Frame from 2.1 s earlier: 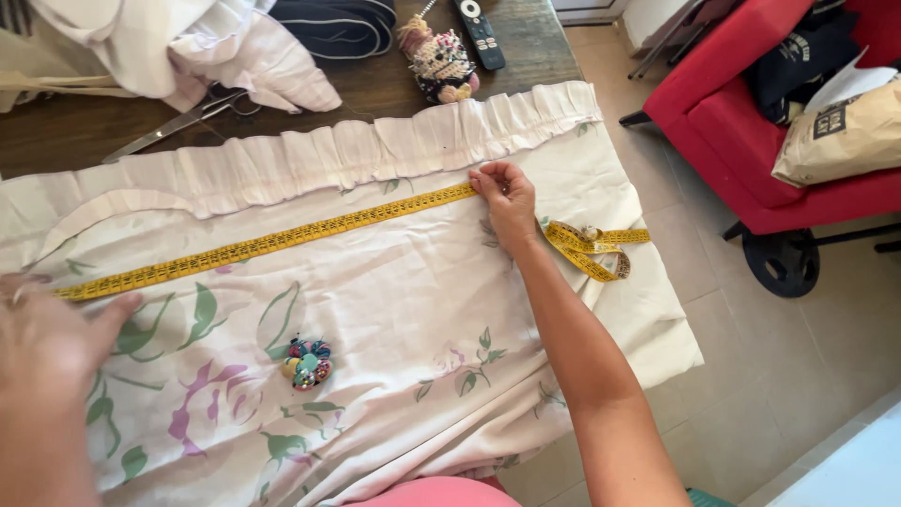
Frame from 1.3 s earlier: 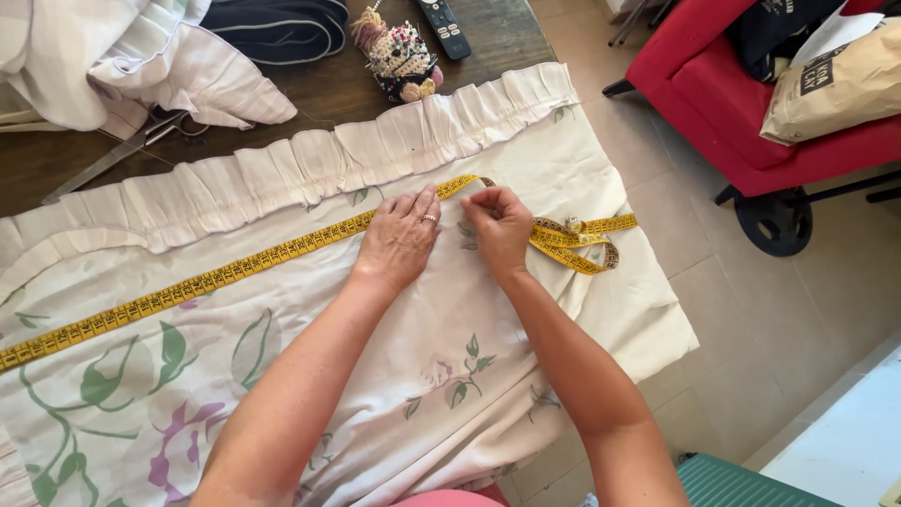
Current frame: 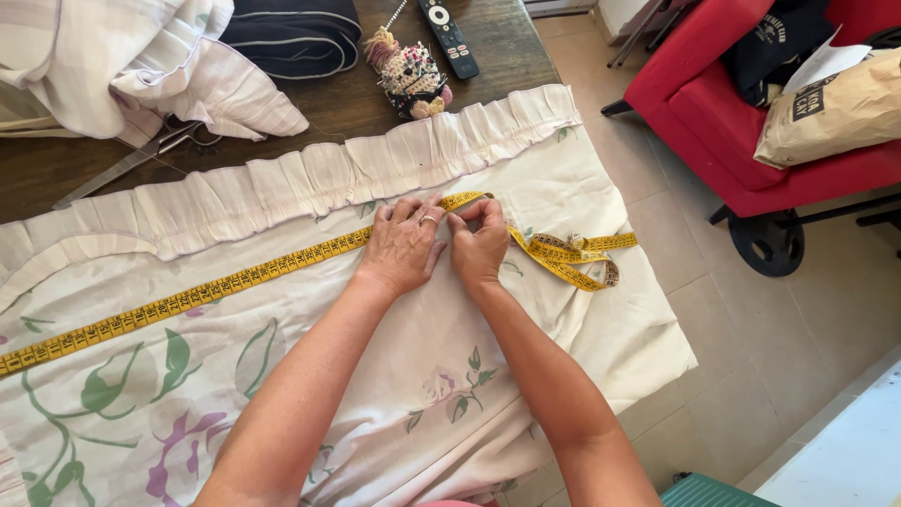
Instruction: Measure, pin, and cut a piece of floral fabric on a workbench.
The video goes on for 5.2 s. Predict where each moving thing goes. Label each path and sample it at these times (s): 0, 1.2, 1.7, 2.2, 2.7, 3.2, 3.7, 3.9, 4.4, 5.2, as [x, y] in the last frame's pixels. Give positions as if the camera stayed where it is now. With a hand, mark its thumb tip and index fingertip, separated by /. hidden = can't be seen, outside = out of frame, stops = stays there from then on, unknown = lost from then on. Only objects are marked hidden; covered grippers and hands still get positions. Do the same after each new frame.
yellow measuring tape: [345, 244] [478, 209] outside outside outside outside outside outside outside hidden
metal scissors: [141, 155] [141, 155] [141, 155] [141, 155] [141, 155] [124, 146] [548, 208] [579, 231] [529, 196] [482, 87]
white floral fabric with ruffled trim: [373, 324] [373, 324] [373, 324] [373, 324] [373, 324] [373, 324] [354, 322] [359, 304] [310, 351] [349, 349]
left hand: [441, 247]/[440, 216] [394, 227]/[398, 207] outside outside [185, 457]/[100, 432] [172, 458]/[71, 439] [140, 332]/[33, 289] [102, 290]/[18, 248] outside [271, 469]/[188, 422]
right hand: [452, 217]/[464, 217] [614, 351]/[700, 336] [437, 263]/[445, 236] [471, 300]/[478, 268] [179, 184]/[154, 184] [148, 153]/[139, 143] [547, 221]/[542, 206] [572, 242]/[570, 225] [519, 205]/[521, 174] [455, 117]/[478, 104]

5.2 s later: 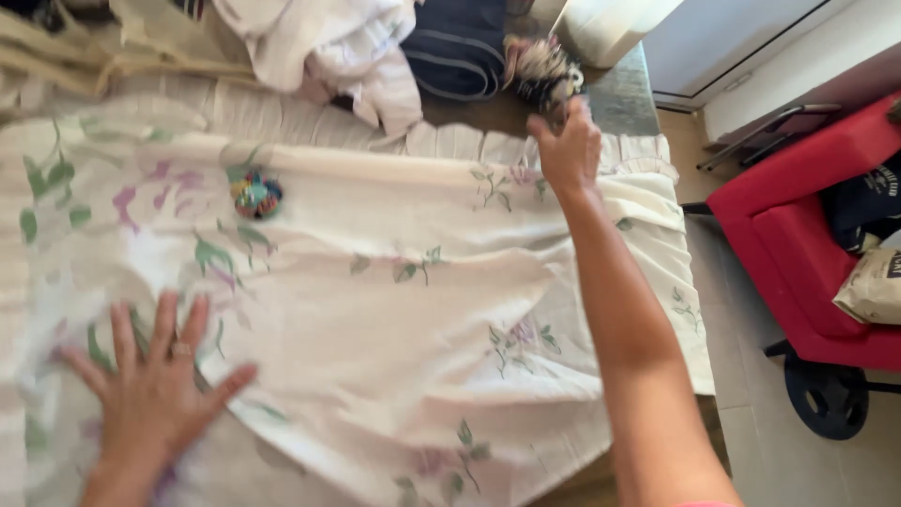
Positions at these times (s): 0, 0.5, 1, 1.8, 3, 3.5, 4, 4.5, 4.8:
metal scissors: [566, 110] [570, 119] [641, 438] outside outside outside outside outside outside
white floral fabric with ruffled trim: [359, 303] [370, 340] [376, 349] [400, 440] [397, 464] [386, 456] [387, 454] [386, 448] [383, 435]
left hand: [249, 364]/[201, 291] [342, 406]/[304, 342] outside/[448, 490] outside outside outside outside outside outside
right hand: [532, 129]/[557, 124] [551, 151]/[567, 110] [609, 445]/[620, 436] outside outside outside outside outside outside

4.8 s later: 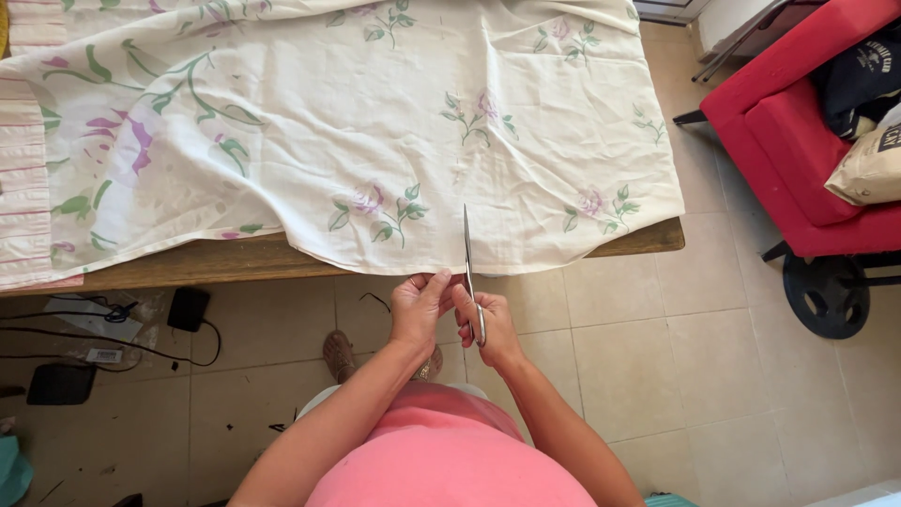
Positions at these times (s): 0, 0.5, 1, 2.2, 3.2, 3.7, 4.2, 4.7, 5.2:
metal scissors: [470, 276] [471, 254] [471, 248] [476, 228] [499, 301] [504, 345] [480, 285] [471, 272] [484, 267]
white floral fabric with ruffled trim: [352, 138] [352, 131] [349, 132] [349, 128] [349, 121] [355, 124] [366, 111] [363, 87] [354, 70]
left hand: [449, 271]/[446, 277] [451, 272]/[447, 279] [451, 274]/[448, 280] [454, 277]/[451, 280] [447, 276]/[449, 279] [419, 199]/[433, 204] [454, 181]/[456, 179] [454, 169]/[456, 159] [425, 227]/[417, 225]
right hand: [454, 284]/[459, 320] [458, 256]/[463, 299] [456, 250]/[467, 291] [450, 235]/[472, 273] [480, 337]/[507, 347] [501, 397]/[483, 386] [477, 310]/[464, 297] [457, 308]/[458, 296] [477, 296]/[472, 302]

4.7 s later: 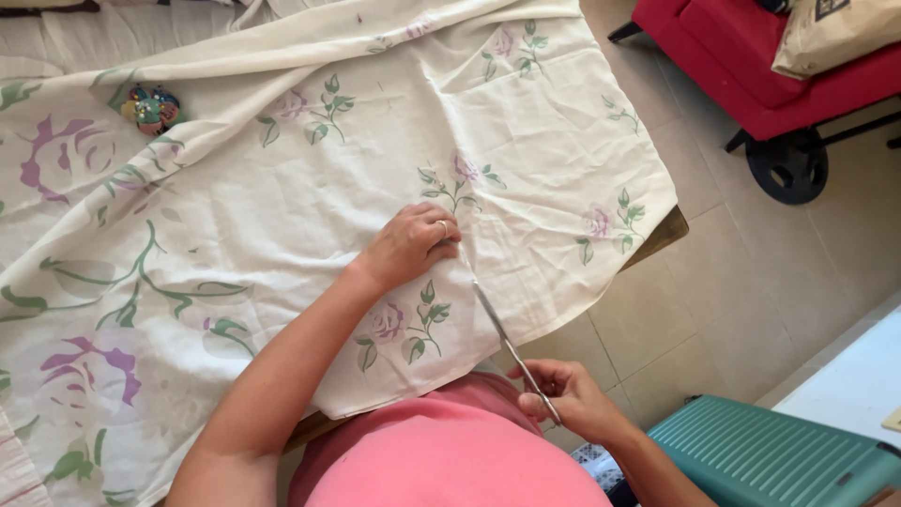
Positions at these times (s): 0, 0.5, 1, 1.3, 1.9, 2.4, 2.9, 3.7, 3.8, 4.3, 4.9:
metal scissors: [514, 352] [524, 341] [491, 302] [490, 305] [483, 284] [478, 277] [467, 248] [460, 219] [456, 213] [453, 206] [439, 186]
white floral fabric with ruffled trim: [338, 211] [333, 222] [331, 222] [321, 222] [319, 230] [318, 227] [317, 233] [312, 237] [309, 235] [304, 234] [301, 243]
left hand: [458, 249]/[455, 238] [464, 344]/[453, 343] [463, 356]/[461, 360] [460, 356]/[456, 362] [454, 353]/[454, 364] [453, 355]/[456, 362] [458, 364]/[453, 367] [458, 368]/[451, 372] stops
right hand: [518, 401]/[509, 378] [533, 381]/[525, 378] [486, 334]/[501, 347] [481, 335]/[484, 344] [476, 311]/[486, 328] [466, 303]/[478, 320] [455, 272]/[475, 289] [447, 236]/[466, 253] [444, 230]/[461, 247] [439, 230]/[471, 239] [425, 205]/[449, 219]

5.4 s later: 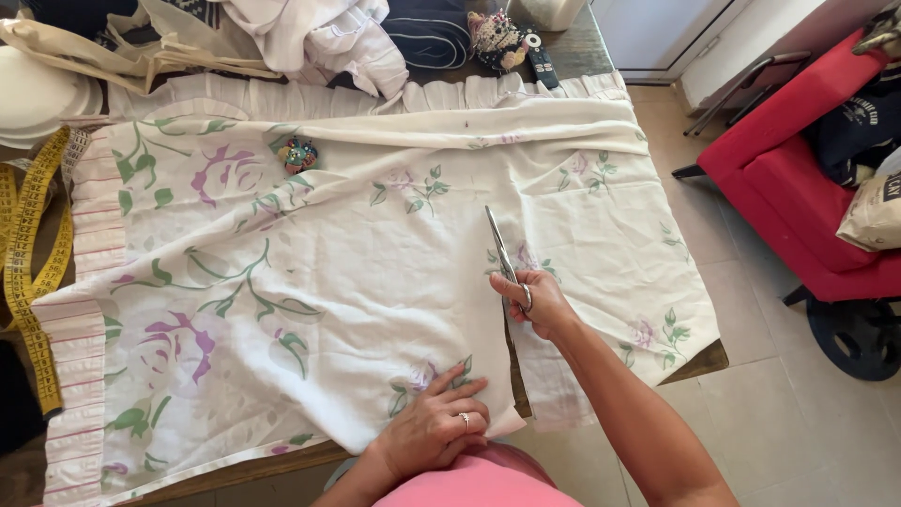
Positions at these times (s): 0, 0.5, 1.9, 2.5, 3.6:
metal scissors: [507, 262] [496, 239] [595, 247] [578, 310] [582, 328]
white floral fabric with ruffled trim: [387, 275] [384, 276] [385, 274] [382, 246] [390, 233]
left hand: [485, 432]/[478, 434] [481, 443]/[471, 441] [356, 351]/[320, 284] [354, 323]/[313, 257] [506, 370]/[516, 349]
right hand: [490, 276]/[509, 292] [485, 251]/[496, 270] [576, 283]/[602, 260] [552, 327]/[572, 311] [567, 350]/[571, 339]

